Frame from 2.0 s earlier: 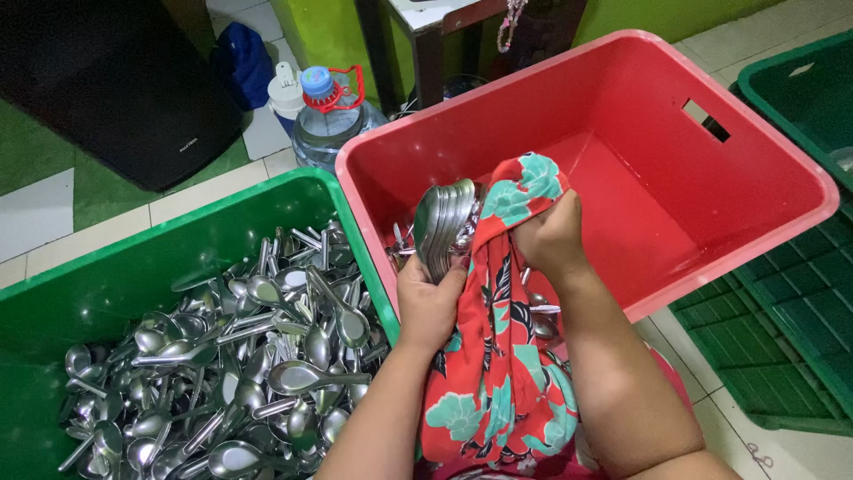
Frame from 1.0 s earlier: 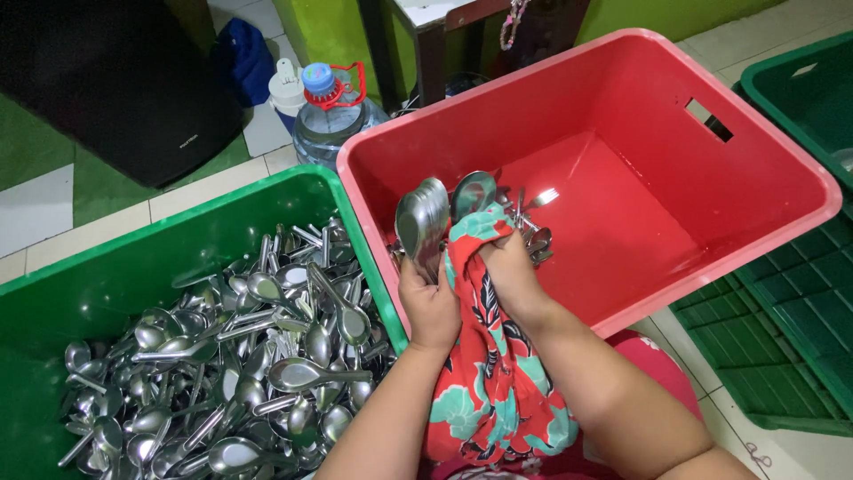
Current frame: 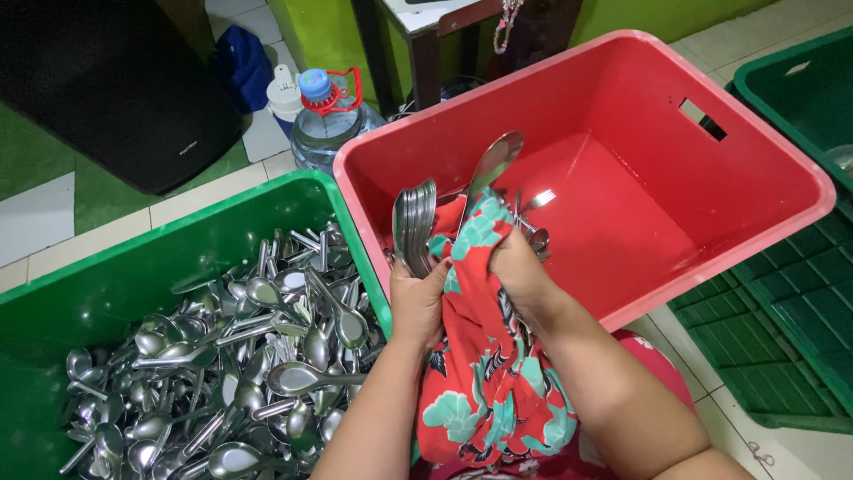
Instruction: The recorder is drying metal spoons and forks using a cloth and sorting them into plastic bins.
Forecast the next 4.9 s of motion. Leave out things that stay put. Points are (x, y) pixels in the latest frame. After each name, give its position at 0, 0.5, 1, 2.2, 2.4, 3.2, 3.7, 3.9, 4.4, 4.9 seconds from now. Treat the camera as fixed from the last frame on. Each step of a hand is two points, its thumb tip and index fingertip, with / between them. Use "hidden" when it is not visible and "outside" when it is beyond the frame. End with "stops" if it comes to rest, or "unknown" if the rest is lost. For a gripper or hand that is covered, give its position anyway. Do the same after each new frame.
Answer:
red floral cloth: (490, 347) (493, 326) (500, 325) (498, 328) (498, 324) (497, 328) (497, 324) (497, 322) (503, 329) (492, 348)
stack of metal spoons: (414, 229) (430, 223) (462, 241) (446, 235) (448, 240) (445, 237) (422, 236) (422, 236) (431, 237) (414, 238)
metal soup spoon: (489, 171) (327, 346) hidden hidden hidden hidden hidden hidden hidden hidden
metal soup spoon: hidden hidden hidden hidden hidden hidden (486, 189) (491, 187) (495, 205) (473, 194)
left hand: (452, 261)/(432, 251) (439, 247)/(446, 253) (469, 266)/(472, 282) (471, 256)/(471, 267) (476, 269)/(473, 274) (475, 272)/(473, 269) (452, 260)/(452, 265) (453, 256)/(451, 264) (457, 256)/(455, 262) (442, 259)/(440, 254)
right hand: (486, 205)/(455, 198) (475, 216)/(451, 196) (482, 205)/(460, 190) (492, 203)/(480, 188) (471, 210)/(481, 199) (515, 198)/(532, 214) (489, 189)/(496, 192) (484, 195)/(493, 180) (543, 193)/(541, 183) (462, 231)/(467, 234)

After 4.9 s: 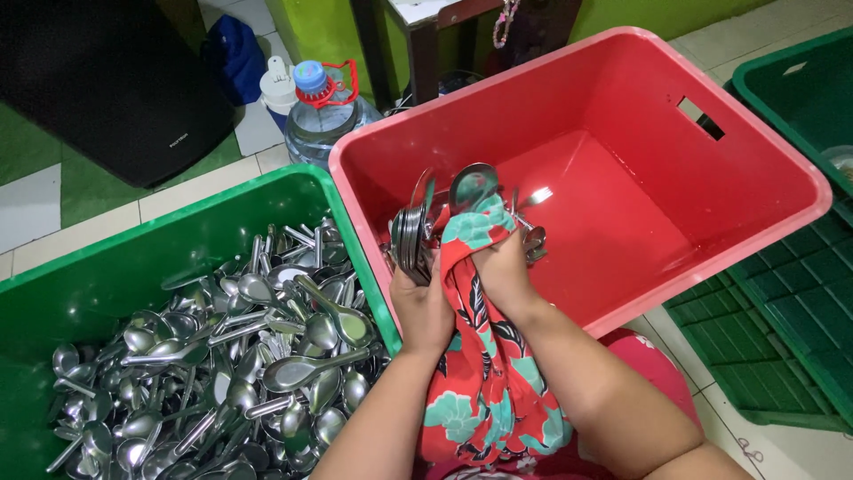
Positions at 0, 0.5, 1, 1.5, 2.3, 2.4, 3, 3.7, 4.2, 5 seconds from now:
red floral cloth: (490, 347) (497, 327) (490, 341) (490, 326) (493, 334) (494, 334) (498, 320) (495, 346) stops
stack of metal spoons: (412, 235) (423, 232) (409, 230) (417, 228) (446, 233) (436, 232) (445, 230) (449, 240) (411, 230) (409, 229)
metal soup spoon: (472, 191) (532, 164) (492, 161) (309, 367) stops
metal soup spoon: hidden hidden hidden hidden (498, 175) (495, 174) (486, 180) (479, 185) (501, 168) (486, 152)
left hand: (441, 256)/(439, 252) (463, 250)/(455, 265) (450, 243)/(445, 254) (447, 247)/(448, 253) (460, 261)/(462, 270) (457, 259)/(458, 268) (462, 263)/(458, 269) (460, 265)/(459, 270) (434, 247)/(440, 260) (425, 239)/(434, 253)
right hand: (460, 228)/(465, 231) (516, 188)/(482, 178) (485, 207)/(469, 197) (465, 216)/(472, 196) (494, 197)/(493, 193) (492, 198)/(489, 193) (501, 179)/(505, 176) (495, 215)/(486, 216) (491, 204)/(484, 203) (462, 216)/(458, 211)

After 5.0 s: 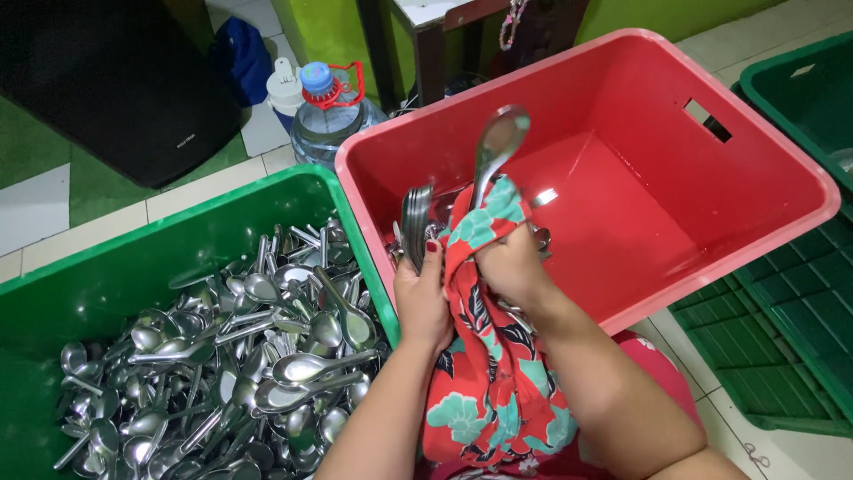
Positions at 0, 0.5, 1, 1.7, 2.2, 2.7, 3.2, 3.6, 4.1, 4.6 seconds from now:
red floral cloth: (496, 340) (501, 322) (502, 321) (496, 325) (498, 318) (502, 320) (504, 328) (498, 323) (506, 322) (499, 333)
stack of metal spoons: (416, 227) (419, 224) (448, 227) (433, 227) (450, 227) (439, 232) (460, 230) (433, 233) (440, 233) (442, 234)
metal soup spoon: (496, 151) (308, 387) stops
left hand: (431, 237)/(440, 251) (431, 241)/(457, 238) (474, 254)/(472, 249) (470, 254)/(458, 250) (464, 261)/(467, 258) (479, 257)/(464, 249) (475, 267)/(471, 264) (460, 254)/(458, 257) (465, 263)/(461, 261) (460, 256)/(458, 258)
right hand: (470, 215)/(466, 209) (477, 214)/(469, 210) (478, 215)/(466, 193) (471, 209)/(463, 185) (484, 204)/(479, 178) (482, 208)/(479, 180) (492, 199)/(491, 183) (475, 205)/(476, 186) (523, 186)/(522, 191) (538, 200)/(532, 198)

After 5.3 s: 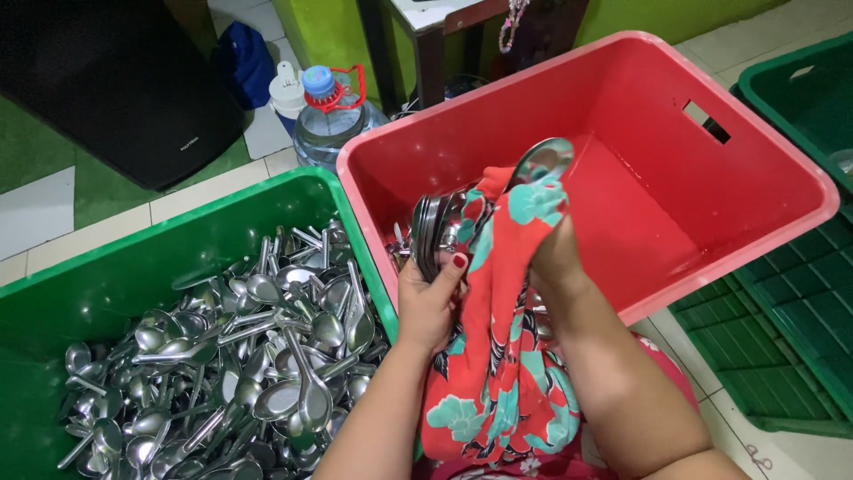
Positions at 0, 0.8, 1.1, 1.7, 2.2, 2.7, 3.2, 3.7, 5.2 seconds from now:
red floral cloth: (501, 327) (498, 332) (495, 332) (504, 326) (503, 334) (505, 326) (503, 338) (498, 351) (493, 348)
stack of metal spoons: (429, 236) (425, 226) (429, 225) (460, 231) (451, 238) (453, 236) (442, 239) (435, 239) hidden
metal soup spoon: (538, 165) (486, 146) hidden hidden hidden hidden hidden hidden hidden
metal soup spoon: hidden hidden hidden hidden (490, 188) (503, 186) (486, 205) (473, 195) (347, 233)
left hand: (459, 253)/(454, 262) (430, 246)/(440, 254) (436, 248)/(450, 255) (472, 260)/(474, 271) (465, 261)/(470, 261) (465, 262)/(465, 272) (460, 253)/(462, 266) (452, 257)/(456, 252) (438, 268)/(447, 271)
right hand: (531, 190)/(495, 178) (476, 226)/(466, 223) (445, 240)/(452, 209) (514, 192)/(517, 174) (492, 198)/(494, 213) (500, 196)/(505, 205) (515, 199)/(523, 206) (506, 199)/(496, 191) (499, 224)/(484, 203)

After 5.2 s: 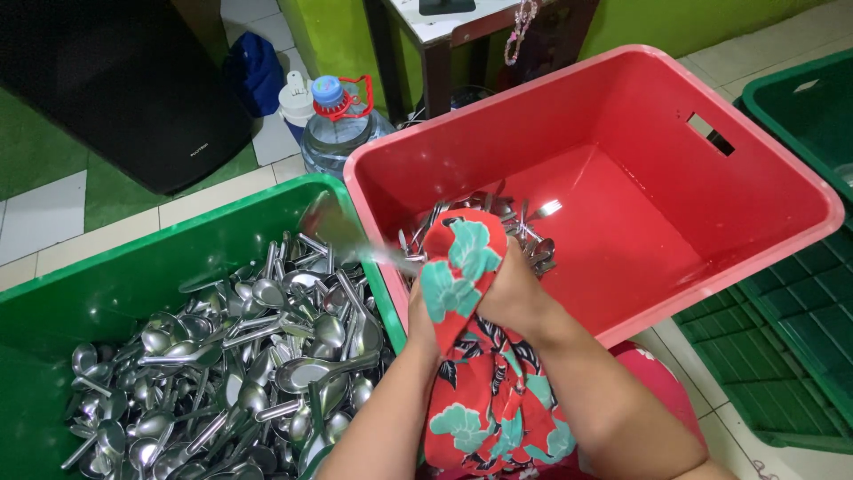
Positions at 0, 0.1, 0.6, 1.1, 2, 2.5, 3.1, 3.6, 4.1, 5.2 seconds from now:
red floral cloth: (490, 349) (493, 341) (497, 327) (501, 334) (500, 328) (501, 334) (498, 351) (500, 335) (496, 341) (500, 333)
stack of metal spoons: hidden (432, 230) (462, 247) (455, 241) (444, 238) (449, 239) (435, 240) (429, 242) (428, 240) (455, 243)
metal soup spoon: (349, 237) (314, 327) hidden hidden hidden hidden hidden hidden hidden hidden
metal soup spoon: hidden hidden hidden hidden (497, 197) (486, 212) (472, 199) (520, 178) (485, 166) (258, 292)
left hand: (439, 272)/(447, 275) (442, 269)/(453, 274) (486, 275)/(498, 280) (483, 270)/(484, 266) (466, 265)/(465, 267) (463, 266)/(464, 270) (451, 262)/(448, 243) (469, 261)/(454, 271) (458, 255)/(445, 269) (477, 271)/(482, 273)
right hand: (497, 228)/(482, 208) (495, 222)/(481, 203) (512, 209)/(499, 197) (500, 199)/(494, 196) (486, 213)/(489, 185) (525, 201)/(529, 209) (506, 225)/(491, 228) (513, 197)/(476, 198) (502, 208)/(482, 203) (508, 204)/(530, 199)

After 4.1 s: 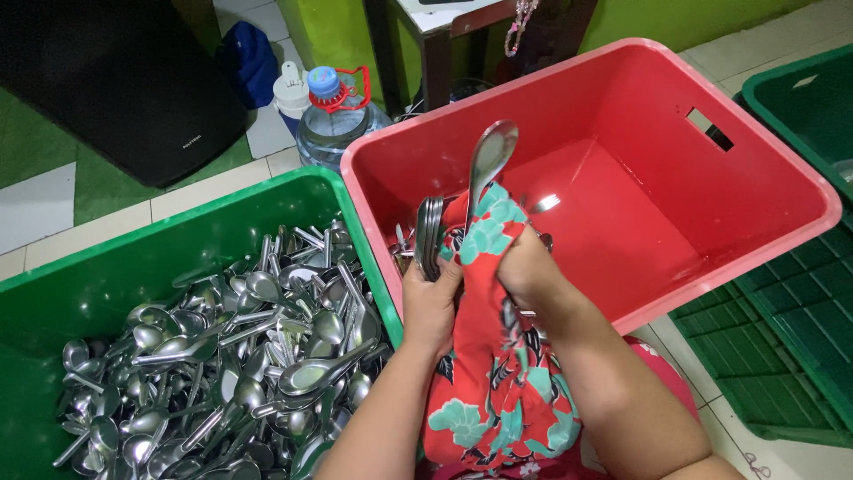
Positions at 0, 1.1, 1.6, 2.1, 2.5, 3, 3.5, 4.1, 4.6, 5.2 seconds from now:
red floral cloth: (497, 340) (501, 331) (501, 328) (506, 322) (505, 332) (502, 348) (503, 333) (501, 341) (493, 345) (503, 325)
stack of metal spoons: (429, 237) (457, 240) (440, 240) (443, 235) (451, 238) (443, 238) (431, 241) (435, 238) (432, 217) (465, 243)
metal soup spoon: (488, 163) (257, 289) stops
metal soup spoon: hidden hidden (493, 190) (507, 188) (489, 206) (486, 193) (539, 168) (512, 171) (384, 204) hidden
left hand: (459, 253)/(446, 266) (478, 269)/(483, 271) (461, 260)/(460, 268) (461, 262)/(460, 270) (463, 260)/(465, 267) (458, 263)/(455, 240) (460, 260)/(453, 264) (460, 246)/(457, 245) (434, 277)/(449, 282) (477, 271)/(490, 276)
right hand: (504, 206)/(484, 201) (510, 202)/(533, 196) (500, 206)/(518, 217) (490, 199)/(494, 178) (517, 194)/(516, 212) (500, 209)/(487, 215) (524, 188)/(491, 186) (489, 211)/(474, 210) (476, 223)/(471, 222) (489, 219)/(495, 216)

